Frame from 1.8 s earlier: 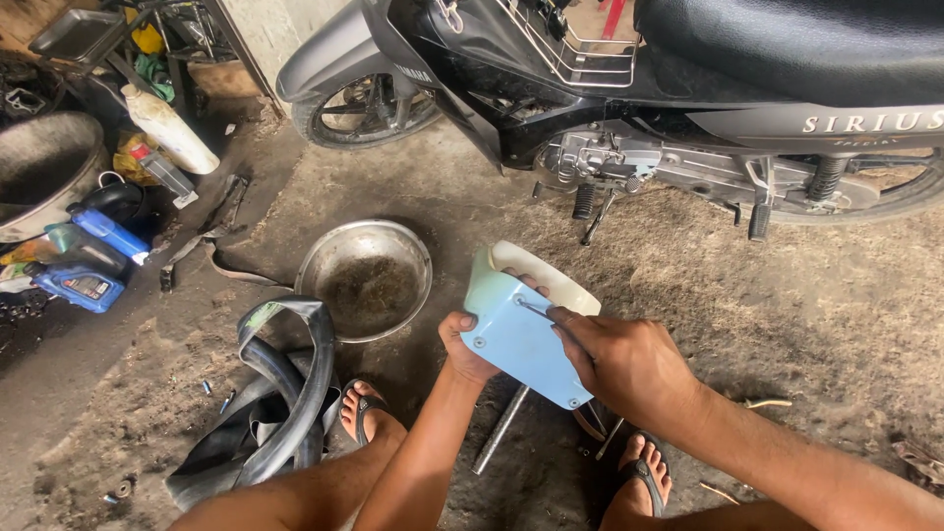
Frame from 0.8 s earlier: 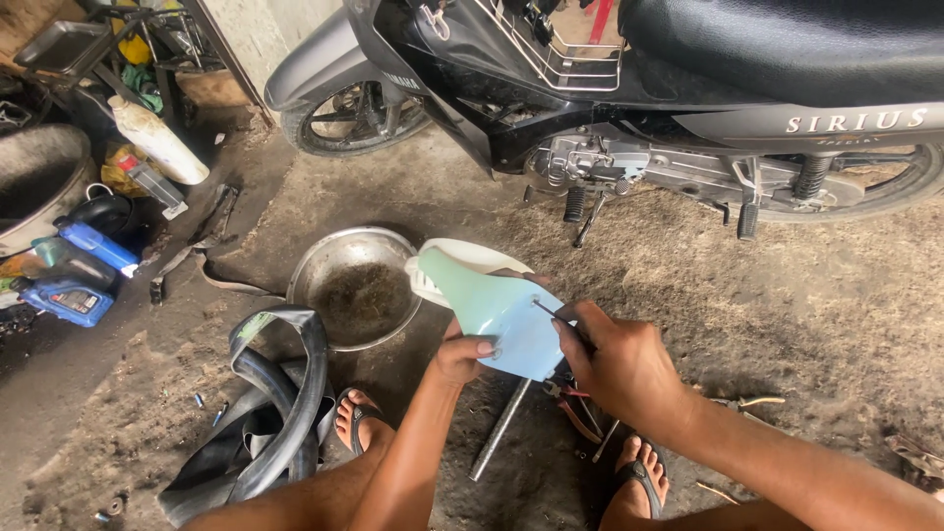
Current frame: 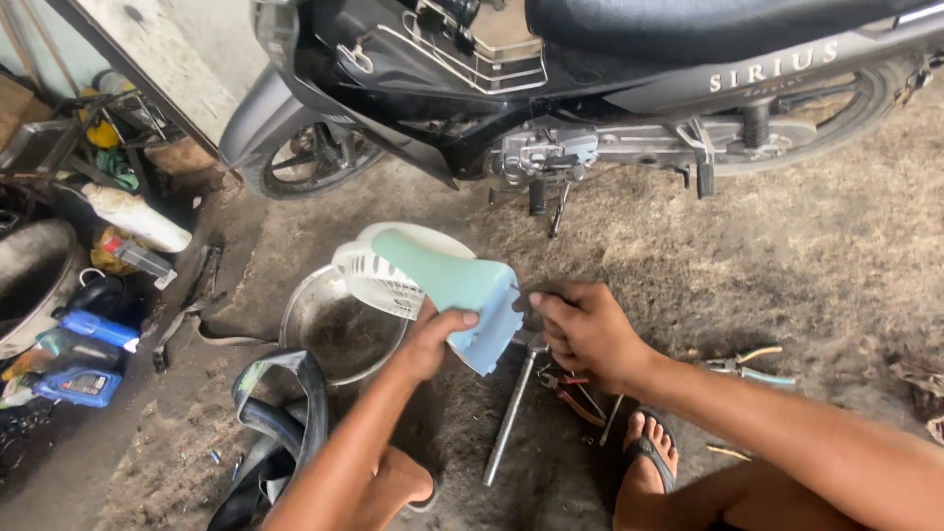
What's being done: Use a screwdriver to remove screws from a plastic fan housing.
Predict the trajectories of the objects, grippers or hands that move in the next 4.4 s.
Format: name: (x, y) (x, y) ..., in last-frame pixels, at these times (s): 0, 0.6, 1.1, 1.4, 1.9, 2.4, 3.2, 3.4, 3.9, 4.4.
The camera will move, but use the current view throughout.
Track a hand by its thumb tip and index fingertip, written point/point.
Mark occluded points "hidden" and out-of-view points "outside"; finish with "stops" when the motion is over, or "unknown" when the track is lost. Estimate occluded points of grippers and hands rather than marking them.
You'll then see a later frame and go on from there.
small green and white plastic fan: (437, 291) (446, 380) (453, 376) (458, 379) (470, 384) (476, 387) (460, 383) (469, 395) (476, 406) (476, 413)
black-handled screwdriver: (543, 307) (577, 389) (599, 399) (594, 404) (599, 415) (600, 421) (598, 419) (600, 434) (604, 433) (606, 428)
left hand: (473, 322)/(472, 273) (509, 422)/(514, 396) (528, 446)/(545, 362) (523, 435)/(529, 406) (535, 437)/(543, 414) (537, 445)/(551, 422) (527, 459)/(532, 402) (539, 482)/(544, 456) (532, 463)/(547, 434) (533, 454)/(548, 433)
right hand: (537, 298)/(522, 298) (576, 405)/(563, 391) (600, 404)/(585, 406) (595, 414)/(576, 407) (613, 440)/(602, 404) (621, 454)/(602, 413) (619, 423)/(611, 442) (619, 436)/(598, 441) (617, 435)/(605, 448) (616, 446)/(594, 429)

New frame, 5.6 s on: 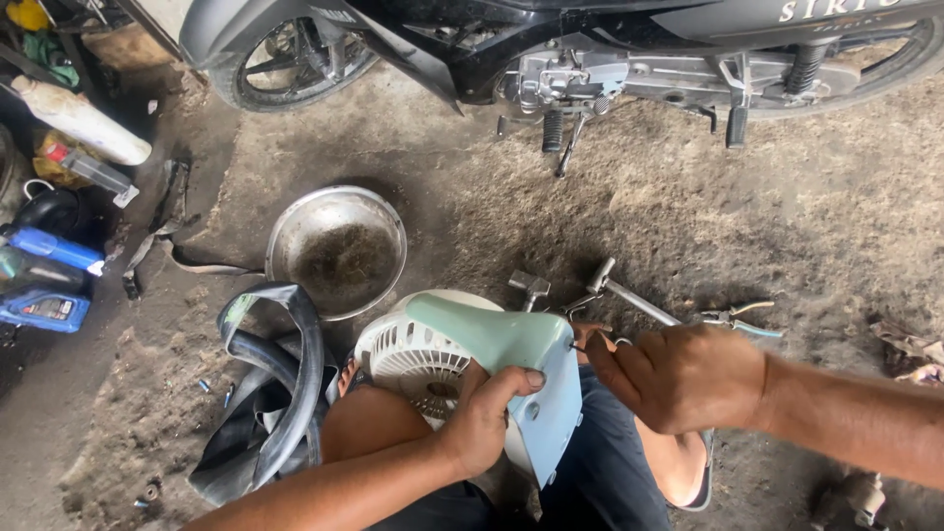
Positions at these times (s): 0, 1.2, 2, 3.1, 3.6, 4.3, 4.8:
small green and white plastic fan: (472, 366) (494, 344) (497, 343) (498, 343) (501, 340) (493, 350) (484, 353)
black-handled screwdriver: (608, 351) (616, 364) (621, 366) (617, 366) (624, 376) (613, 370) (612, 366)
left hand: (522, 381)/(533, 372) (528, 380)/(535, 357) (538, 382)/(547, 353) (536, 386)/(552, 363) (535, 386)/(545, 358) (530, 387)/(538, 366) (529, 385)/(541, 379)
right hand: (624, 356)/(593, 340) (636, 371)/(618, 376) (644, 371)/(644, 384) (636, 386)/(606, 376) (638, 401)/(614, 372) (623, 381)/(597, 377) (621, 395)/(600, 353)

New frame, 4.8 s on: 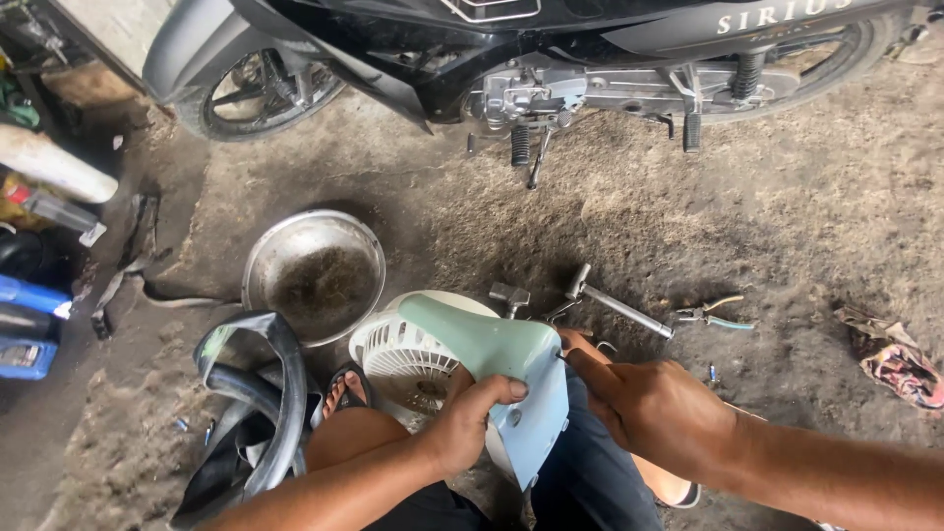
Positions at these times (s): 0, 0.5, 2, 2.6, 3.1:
small green and white plastic fan: (463, 369) (467, 367) (460, 363) (438, 325) (391, 378)
black-handled screwdriver: (587, 372) (591, 355) (601, 366) (558, 332) (597, 333)
left hand: (509, 397)/(521, 390) (521, 402)/(526, 391) (531, 389)/(544, 391) (524, 338)/(506, 317) (468, 341)/(465, 353)
right hand: (598, 400)/(574, 361) (606, 387)/(580, 341) (643, 381)/(577, 341) (577, 340)/(564, 312) (596, 350)/(565, 306)

